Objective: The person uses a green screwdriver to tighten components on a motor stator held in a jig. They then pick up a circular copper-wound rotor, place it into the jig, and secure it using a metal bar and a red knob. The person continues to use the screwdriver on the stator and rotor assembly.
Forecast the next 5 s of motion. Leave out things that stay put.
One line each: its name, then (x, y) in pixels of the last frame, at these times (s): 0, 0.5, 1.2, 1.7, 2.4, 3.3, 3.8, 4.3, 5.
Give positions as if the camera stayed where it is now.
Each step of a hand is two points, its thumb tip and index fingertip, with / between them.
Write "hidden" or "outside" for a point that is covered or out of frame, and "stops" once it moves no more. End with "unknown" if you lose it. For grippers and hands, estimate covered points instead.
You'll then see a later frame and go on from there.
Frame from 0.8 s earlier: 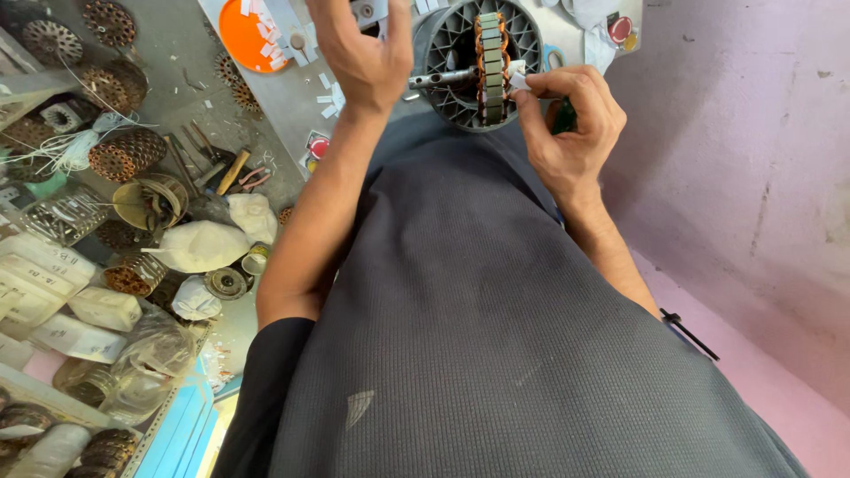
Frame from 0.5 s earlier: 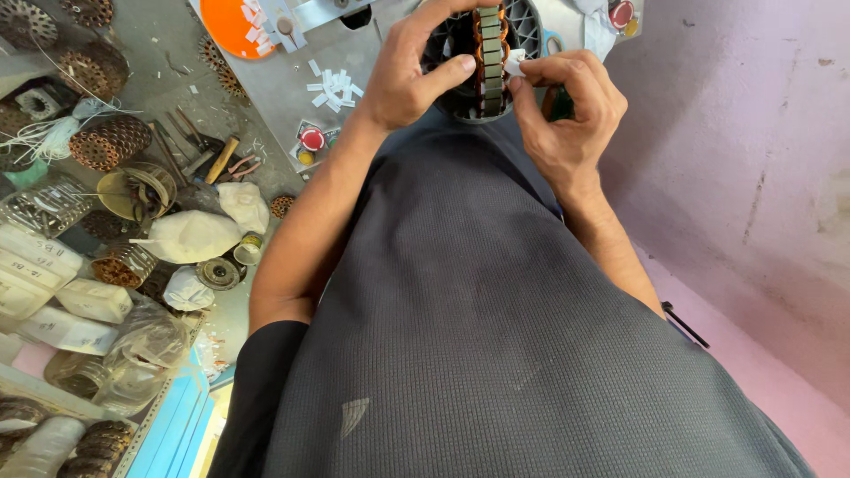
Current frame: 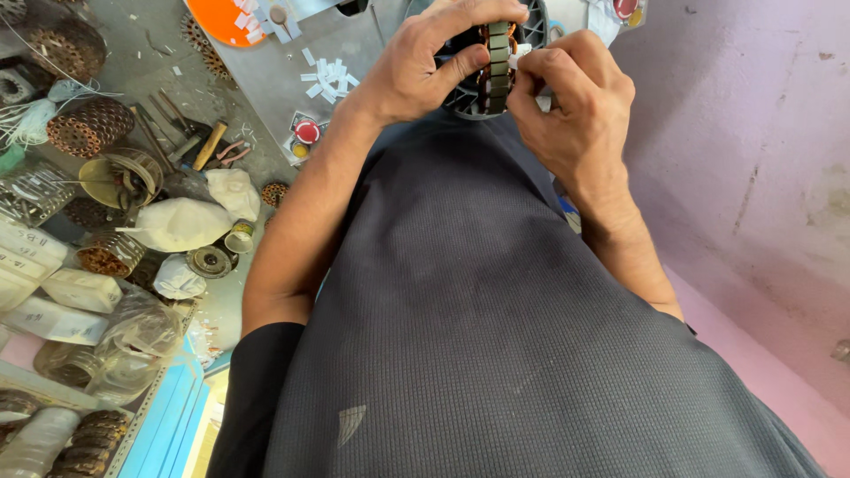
green-handled screwdriver: (578, 76) (585, 49) (576, 36) (617, 59) (583, 115) (598, 31) (689, 78) hidden hidden
copper-wound stator with shaft: (498, 64) (497, 64) (502, 53) (493, 65) (504, 63) (496, 72) (483, 41) stops
left hand: (494, 55)/(515, 9) (488, 87)/(509, 12) (487, 92)/outside (496, 102)/outside (504, 76)/(535, 19) (500, 74)/(521, 34) (464, 53)/outside (304, 86)/(280, 77) (302, 83)/(295, 78)
right hand: (527, 70)/(526, 70) (525, 66)/(532, 55) (525, 54)/(550, 21) (591, 56)/(677, 20) (549, 87)/(604, 134) (563, 46)/(619, 6) (627, 56)/(719, 46) (539, 6)/(524, 8) (539, 4)/outside

